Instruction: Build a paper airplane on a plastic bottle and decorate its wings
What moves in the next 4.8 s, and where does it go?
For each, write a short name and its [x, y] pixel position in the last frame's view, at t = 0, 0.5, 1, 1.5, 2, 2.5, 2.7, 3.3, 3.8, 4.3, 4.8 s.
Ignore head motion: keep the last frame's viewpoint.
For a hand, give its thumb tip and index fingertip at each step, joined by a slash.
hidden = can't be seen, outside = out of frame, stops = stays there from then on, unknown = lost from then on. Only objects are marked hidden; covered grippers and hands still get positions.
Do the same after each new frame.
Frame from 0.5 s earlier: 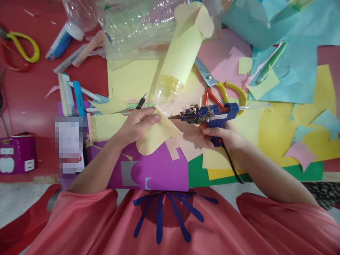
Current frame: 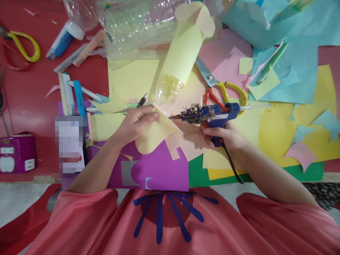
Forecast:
yellow paper wing: [155, 133] [152, 131] [150, 128] [147, 126] [144, 123] [142, 121] [140, 120] [150, 134] [149, 133] [147, 131] [145, 129]
left hand: [157, 116]/[150, 124] [154, 113]/[145, 122] [151, 111]/[143, 119] [149, 107]/[139, 116] [147, 103]/[138, 113] [143, 99]/[133, 112] [141, 99]/[130, 112] [155, 118]/[144, 126] [153, 116]/[143, 125] unknown

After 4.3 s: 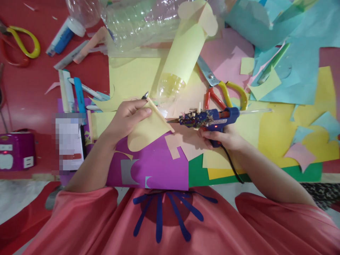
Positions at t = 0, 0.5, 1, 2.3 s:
yellow paper wing: [148, 130] [146, 128] [143, 126] [139, 120]

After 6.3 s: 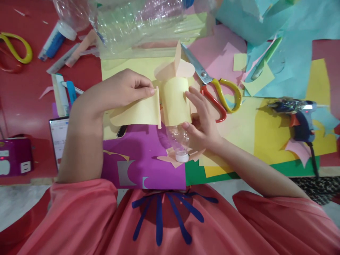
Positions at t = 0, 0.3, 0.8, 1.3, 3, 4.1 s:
yellow paper wing: [139, 112] [141, 111] [142, 111] [142, 111] hidden [129, 91]

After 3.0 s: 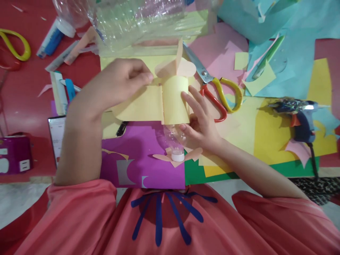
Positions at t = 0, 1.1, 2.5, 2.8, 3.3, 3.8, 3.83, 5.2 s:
yellow paper wing: hidden [129, 90] [132, 98] [132, 98] [130, 103] [130, 104] [130, 104] [131, 83]
plastic bottle airplane wrapped in yellow paper: [176, 105] [176, 102] [174, 103] [174, 103] [171, 106] [169, 107] [169, 107] [170, 94]
right hand: [179, 129]/[181, 92] [178, 125]/[179, 90] [178, 130]/[177, 93] [178, 131]/[177, 92] [175, 137]/[173, 98] [175, 137]/[172, 99] [175, 138]/[172, 99] [179, 123]/[184, 91]

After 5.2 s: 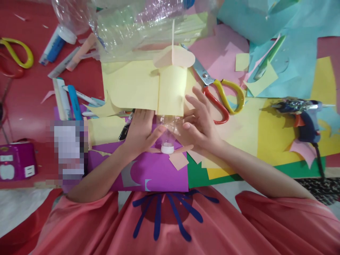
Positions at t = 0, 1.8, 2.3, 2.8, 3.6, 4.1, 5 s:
yellow paper wing: [105, 130] [105, 129] hidden hidden [193, 97] [188, 114] [175, 141]
plastic bottle airplane wrapped in yellow paper: [172, 98] [172, 96] [172, 96] [172, 96] [170, 84] [184, 59] [184, 59]
left hand: [165, 127]/[164, 104] [98, 119]/[84, 127] unknown
right hand: [182, 127]/[186, 95] [182, 124]/[184, 94] [189, 124]/[183, 110] [184, 126]/[170, 117] [200, 114]/[201, 109] [201, 111]/[200, 114] [187, 125]/[191, 123]

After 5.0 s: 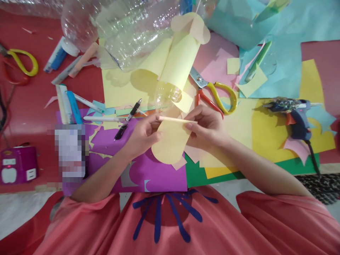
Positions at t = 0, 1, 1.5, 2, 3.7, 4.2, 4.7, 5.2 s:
blue hot glue gun: [295, 111] [295, 112] [322, 98] [217, 100] [204, 118] stops
yellow paper wing: [171, 140] [171, 140] [170, 142] hidden hidden [162, 153] [162, 150] [162, 147]
left hand: [164, 132]/[165, 130] [175, 130]/[179, 132] [173, 132]/[179, 132] unknown
right hand: [183, 125]/[186, 124] [270, 122]/[299, 123] [279, 118]/[282, 115] [207, 121]/[203, 119] [187, 132]/[204, 137] [187, 132]/[203, 136] [189, 132]/[205, 137] [192, 131]/[206, 136]

